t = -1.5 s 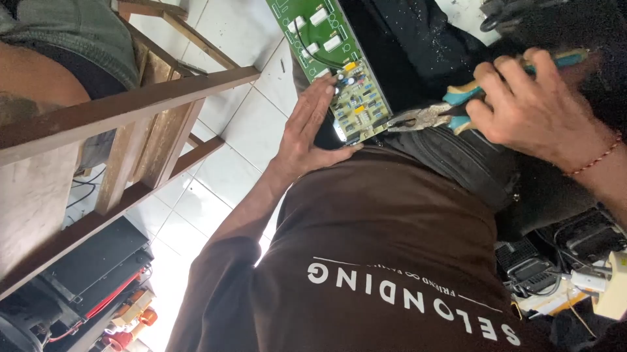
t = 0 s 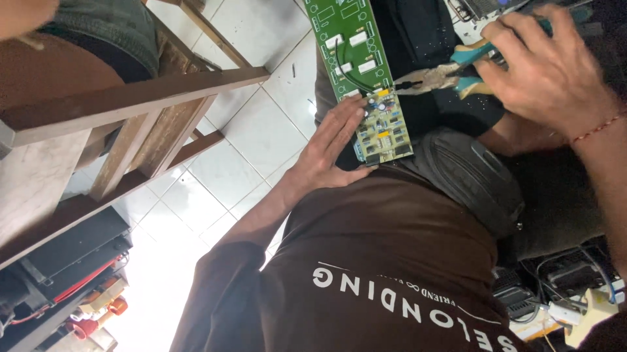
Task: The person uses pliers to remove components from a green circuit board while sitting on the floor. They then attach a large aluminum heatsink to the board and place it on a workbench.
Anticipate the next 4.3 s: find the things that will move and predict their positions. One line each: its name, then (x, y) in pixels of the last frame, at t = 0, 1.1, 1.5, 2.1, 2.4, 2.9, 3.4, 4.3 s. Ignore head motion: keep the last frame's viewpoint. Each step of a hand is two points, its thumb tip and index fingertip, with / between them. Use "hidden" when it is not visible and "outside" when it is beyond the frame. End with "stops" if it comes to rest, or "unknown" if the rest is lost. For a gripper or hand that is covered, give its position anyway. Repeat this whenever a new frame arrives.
green circuit board with aluminum heatsink: (358, 68) (355, 62) (360, 58) (365, 54) (355, 59) (390, 79) (379, 84) (387, 60)
pliers with teal and yellow handles: (460, 73) (456, 68) (498, 68) (421, 50) (402, 80) (453, 94) (485, 83) (492, 35)
left hand: (381, 166)/(361, 112) (371, 166)/(358, 114) (364, 174)/(355, 117) outside outside (376, 38)/(381, 1) (339, 184)/(297, 120) (314, 128)/(272, 89)
right hand: (491, 47)/(493, 63) (461, 45)/(490, 50) (538, 87)/(522, 62) (405, 92)/(403, 78) (381, 129)/(378, 111) (411, 129)/(415, 114) (445, 122)/(446, 106) (474, 63)/(480, 51)

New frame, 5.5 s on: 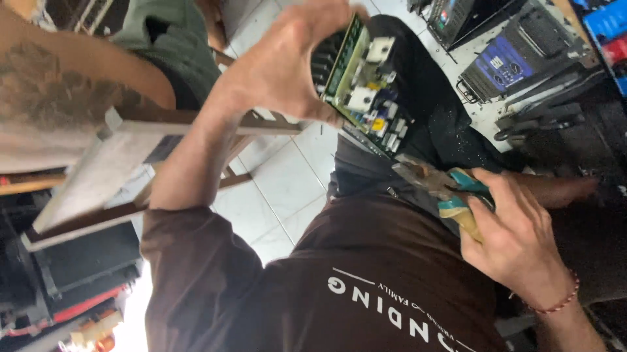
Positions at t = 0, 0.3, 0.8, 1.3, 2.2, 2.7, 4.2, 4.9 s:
green circuit board with aluminum heatsink: (362, 88) (367, 81) (375, 86) (401, 96) (407, 115) (404, 117) (430, 114) (430, 120)
pliers with teal and yellow handles: (451, 194) (446, 183) (431, 171) (445, 184) (441, 198) (435, 199) (434, 197) (430, 201)
left hand: (349, 119)/(372, 31) (348, 130)/outside (368, 113)/outside (398, 144)/(411, 21) (398, 161)/(427, 35) (396, 152)/(420, 37) (412, 162)/(423, 41) (416, 169)/(427, 49)
right hand: (467, 210)/(470, 204) (461, 198)/(466, 196) (449, 200)/(448, 183) (473, 218)/(472, 206) (474, 239)/(466, 219) (474, 238)/(461, 216) (468, 239)/(446, 219) (477, 239)/(462, 240)

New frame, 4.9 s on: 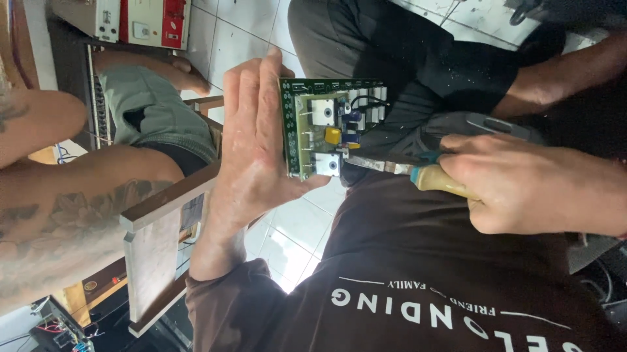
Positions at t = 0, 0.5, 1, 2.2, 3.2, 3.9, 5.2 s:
left hand: (345, 173)/(273, 56) (329, 169)/(263, 50) (333, 171)/(264, 50) (327, 172)/(260, 54) (337, 171)/(264, 52) (331, 174)/(264, 56) (337, 174)/(264, 56)
right hand: (486, 193)/(471, 198) (418, 192)/(456, 182) (468, 195)/(465, 190) (423, 185)/(457, 178) (462, 196)/(461, 190) (464, 198)/(459, 194) (451, 201)/(452, 191)

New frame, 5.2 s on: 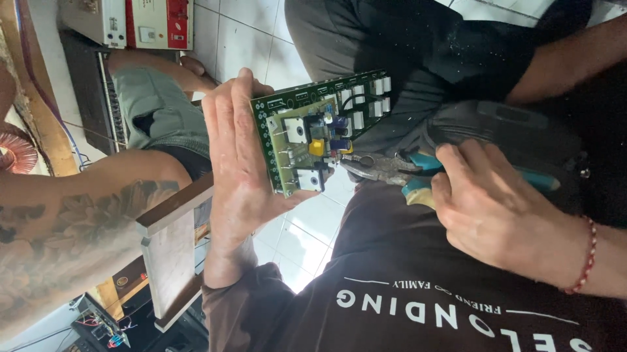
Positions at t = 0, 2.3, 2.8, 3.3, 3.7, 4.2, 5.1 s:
green circuit board with aluminum heatsink: (315, 127) hidden hidden (268, 80) (261, 92) (243, 129) (350, 135)
pliers with teal and yellow handles: (411, 174) (414, 88) (335, 159) stops
right hand: (455, 200)/(456, 191) (428, 71)/(424, 64) (305, 38)/(307, 41) (300, 87)/(280, 9) (302, 115)/(276, 53) (283, 166)/(245, 104) (419, 78)/outside

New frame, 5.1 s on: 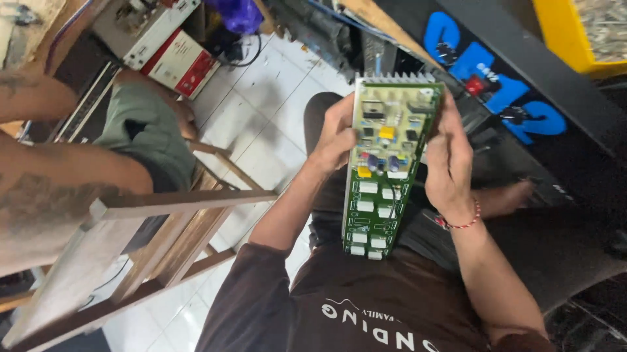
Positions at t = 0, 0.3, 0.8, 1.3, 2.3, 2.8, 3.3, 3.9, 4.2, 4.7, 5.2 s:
green circuit board with aluminum heatsink: (387, 161) (402, 166) (388, 166) (388, 168) (382, 162) (378, 158) (382, 158) (374, 154) (363, 166) stops
left hand: (362, 138)/(386, 97) (391, 130)/(408, 81) (367, 135)/(396, 89) (361, 128)/(399, 93) (335, 110)/(384, 98) (351, 114)/(381, 110) (361, 111)/(377, 95) (366, 94)/(356, 84) (354, 111)/(349, 94) (361, 115)/(335, 84) (356, 115)/(348, 88)
right hand: (441, 137)/(444, 93) (458, 127)/(433, 119) (442, 134)/(424, 100) (431, 152)/(423, 140) (423, 160)/(409, 146) (387, 189)/(399, 173) (365, 196)/(352, 192) (394, 174)/(384, 170) (382, 159)/(382, 145) (391, 155)/(387, 158) (381, 179)/(388, 164)

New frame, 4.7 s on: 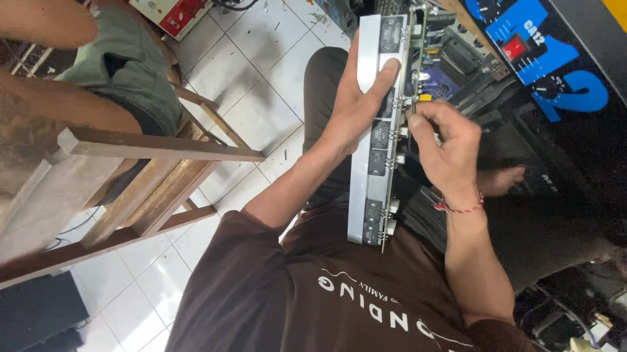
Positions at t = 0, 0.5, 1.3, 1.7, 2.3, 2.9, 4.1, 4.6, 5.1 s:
green circuit board with aluminum heatsink: (384, 127) (380, 128) (380, 120) (377, 122) (343, 96) (423, 97) outside outside outside
left hand: (391, 66)/(363, 29) (386, 66)/(376, 37) (350, 64)/(366, 38) (343, 75)/(370, 47) (348, 82)/(368, 69) (469, 48)/(507, 48) unknown
right hand: (414, 119)/(408, 121) (400, 142)/(409, 127) (400, 150)/(378, 158) (391, 153)/(399, 142) (416, 169)/(417, 135) (424, 217)/(477, 145) outside (580, 127)/outside outside

